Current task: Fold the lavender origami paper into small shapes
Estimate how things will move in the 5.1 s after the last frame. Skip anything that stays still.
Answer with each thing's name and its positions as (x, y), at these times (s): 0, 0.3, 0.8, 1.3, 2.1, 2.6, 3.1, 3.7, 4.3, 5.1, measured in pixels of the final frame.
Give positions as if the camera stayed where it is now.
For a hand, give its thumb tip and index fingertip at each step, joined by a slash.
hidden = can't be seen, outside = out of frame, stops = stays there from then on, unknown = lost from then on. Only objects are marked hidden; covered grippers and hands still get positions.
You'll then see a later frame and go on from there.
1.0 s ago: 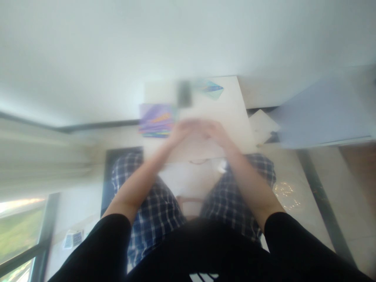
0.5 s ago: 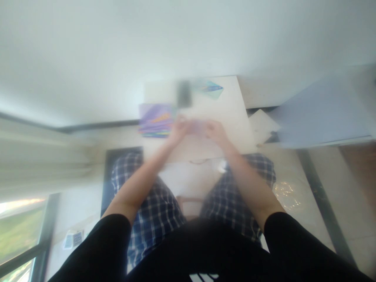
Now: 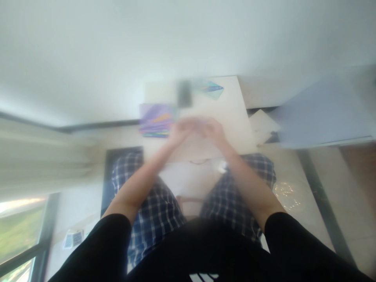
left hand: (195, 125)/(196, 124) (195, 123)/(193, 128) (195, 123)/(191, 126) (192, 124)/(190, 125) (191, 125)/(190, 124) (197, 129)/(192, 117) (193, 122)/(191, 124) (194, 125)/(191, 125) (195, 123)/(191, 125) (194, 125)/(188, 124)

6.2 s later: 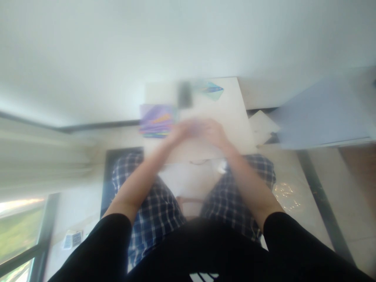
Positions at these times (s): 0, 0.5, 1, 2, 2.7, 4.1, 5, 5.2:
lavender iridescent origami paper: (196, 128) (198, 126) (198, 123) (199, 126) (199, 129) (202, 124) (196, 123) (199, 119)
left hand: (194, 123)/(196, 121) (194, 127)/(195, 124) (190, 126)/(192, 127) (195, 128)/(194, 128) (198, 129)/(196, 127) (191, 124)/(189, 123) (195, 126)/(188, 117) (191, 123)/(185, 112)
right hand: (200, 131)/(196, 123) (202, 127)/(200, 126) (204, 124)/(202, 125) (200, 128)/(199, 126) (202, 125)/(201, 125) (214, 115)/(214, 116) (207, 125)/(206, 124) (219, 117)/(217, 115)

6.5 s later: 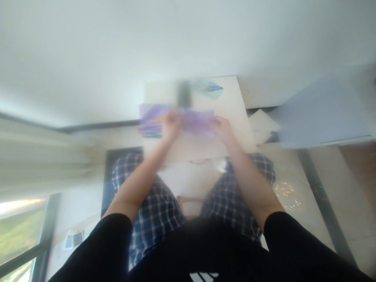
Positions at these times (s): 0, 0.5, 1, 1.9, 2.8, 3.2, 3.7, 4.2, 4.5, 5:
left hand: (183, 115)/(179, 114) (185, 118)/(181, 113) (189, 126)/(187, 122) (197, 126)/(196, 116) (193, 125)/(193, 124) (191, 126)/(191, 123) (189, 124)/(189, 124) (191, 123)/(191, 117) (192, 124)/(192, 122) (192, 126)/(192, 124)
right hand: (206, 120)/(206, 123) (208, 120)/(209, 120) (213, 117)/(215, 117) (206, 124)/(199, 122) (203, 123)/(202, 120) stops

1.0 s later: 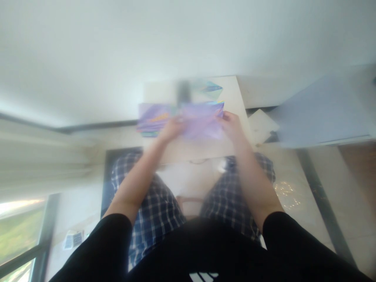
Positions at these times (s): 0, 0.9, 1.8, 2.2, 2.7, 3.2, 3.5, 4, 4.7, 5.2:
lavender iridescent origami paper: (201, 121) (196, 118) (197, 120) (195, 121) (192, 122) (196, 119) (197, 122) (196, 123) stops
left hand: (188, 126)/(187, 122) (197, 126)/(196, 116) (192, 125)/(193, 124) (191, 126)/(191, 123) (188, 124)/(189, 123) (191, 122)/(191, 117) (192, 124)/(191, 122) (192, 125)/(192, 124) (196, 126)/(193, 125) unknown
right hand: (213, 117)/(214, 117) (206, 124)/(199, 122) (203, 122)/(201, 119) (202, 124)/(200, 121) (202, 126)/(200, 120) (203, 124)/(201, 117) (202, 124)/(200, 118) (201, 124)/(199, 119) (200, 124)/(197, 120) (198, 128)/(195, 120)

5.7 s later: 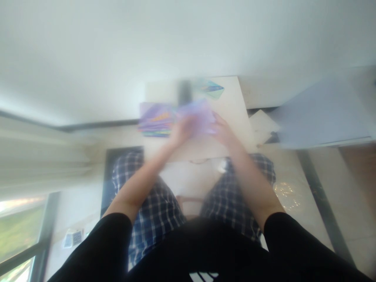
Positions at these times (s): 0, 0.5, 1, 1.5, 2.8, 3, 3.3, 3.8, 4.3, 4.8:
lavender iridescent origami paper: (199, 118) (203, 120) (200, 121) (209, 109) (200, 116) (199, 119) (202, 119) (198, 138) (200, 138) (202, 138)
left hand: (195, 126)/(196, 117) (189, 120)/(180, 107) (189, 118)/(193, 119) (190, 119)/(188, 110) unknown
right hand: (207, 126)/(205, 111) (215, 123)/(213, 113) (212, 121)/(208, 116) (219, 112)/(220, 110) (210, 121)/(209, 122) (212, 122)/(211, 124) (215, 119)/(218, 124) (208, 129)/(204, 131) (208, 126)/(209, 121) (209, 129)/(206, 118)

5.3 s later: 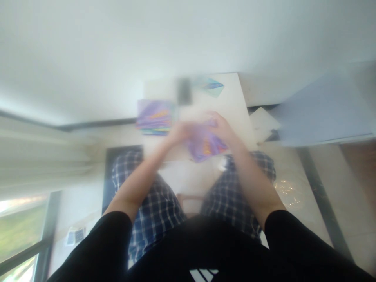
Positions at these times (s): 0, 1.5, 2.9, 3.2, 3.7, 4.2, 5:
lavender iridescent origami paper: (206, 141) (205, 118) (207, 120) (207, 120) (215, 114) (208, 119) (203, 124)
left hand: (195, 133)/(196, 130) (188, 122)/(187, 113) (190, 122)/(191, 118) (191, 124)/(192, 118) (191, 126)/(191, 118) (191, 121)/(190, 116) (191, 119)/(191, 111)
right hand: (207, 128)/(204, 114) (205, 121)/(201, 118) (210, 122)/(209, 117) (207, 121)/(207, 116) (213, 116)/(215, 112) (207, 119)/(209, 115) (202, 122)/(203, 117)

